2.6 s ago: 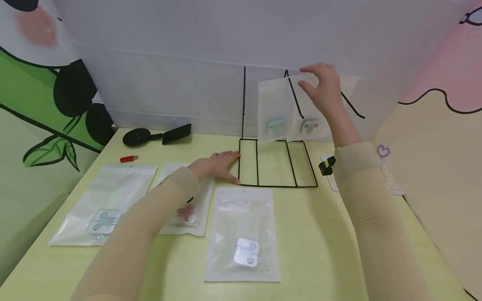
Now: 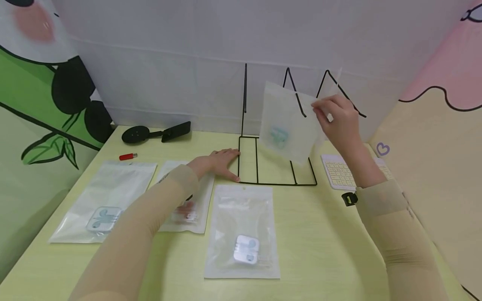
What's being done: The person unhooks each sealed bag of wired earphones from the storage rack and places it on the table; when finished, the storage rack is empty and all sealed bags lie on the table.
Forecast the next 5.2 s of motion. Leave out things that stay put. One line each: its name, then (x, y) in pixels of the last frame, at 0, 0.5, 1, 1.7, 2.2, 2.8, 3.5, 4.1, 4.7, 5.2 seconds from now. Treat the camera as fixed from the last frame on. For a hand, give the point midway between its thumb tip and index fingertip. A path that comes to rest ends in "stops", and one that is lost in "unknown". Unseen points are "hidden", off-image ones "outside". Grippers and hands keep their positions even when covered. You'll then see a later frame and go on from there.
sealed bag with teal earphones: (290, 123) (288, 128) (286, 130) (298, 143) (300, 148) (308, 159) (324, 189) (326, 220) (320, 233) (315, 236)
right hand: (307, 107) (307, 117) (309, 129) (309, 136) (313, 140) (323, 148) (344, 164) (336, 185) (325, 198) (314, 208)

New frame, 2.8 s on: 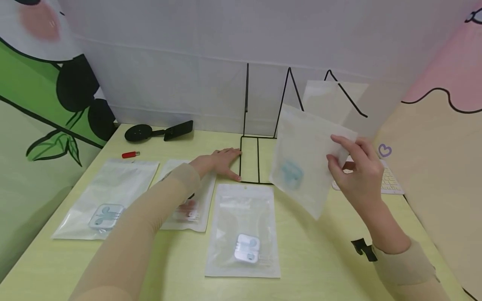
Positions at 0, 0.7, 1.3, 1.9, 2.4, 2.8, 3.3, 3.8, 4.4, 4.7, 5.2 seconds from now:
sealed bag with teal earphones: (310, 159) (326, 189) (327, 220) (320, 233) (316, 236) (313, 235) (309, 233) stops
sealed bag with black earphones: (331, 107) (331, 107) (331, 107) (331, 107) (331, 107) (331, 107) (331, 107) (331, 107) (331, 107) (331, 107) (317, 119)
right hand: (325, 148) (346, 165) (338, 185) (326, 199) (315, 209) (312, 210) (311, 210) (322, 174) (344, 121) (348, 108) (339, 109)

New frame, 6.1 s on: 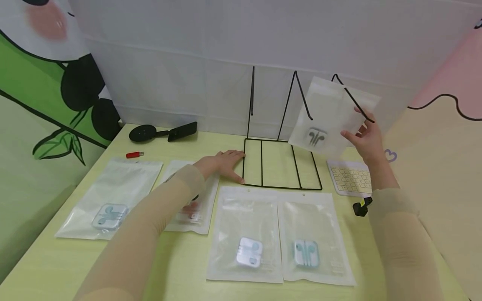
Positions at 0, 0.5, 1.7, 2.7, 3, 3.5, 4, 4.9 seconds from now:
sealed bag with black earphones: (333, 120) (334, 124) (348, 135) (360, 152) (365, 159) (383, 171) (404, 193) (393, 229)
right hand: (340, 121) (344, 124) (356, 133) (371, 148) (376, 155) (399, 166) (423, 182) (406, 212)

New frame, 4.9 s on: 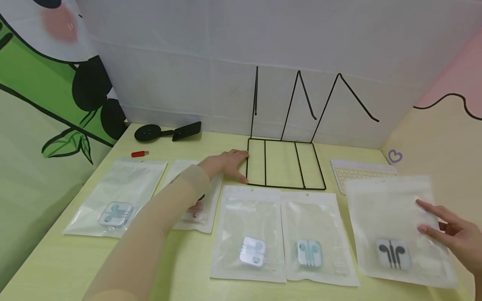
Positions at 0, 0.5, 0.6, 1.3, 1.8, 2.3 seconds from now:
sealed bag with black earphones: (397, 230) (390, 236) (389, 237) (383, 243) stops
right hand: (411, 214) (401, 219) (397, 220) (386, 227) stops

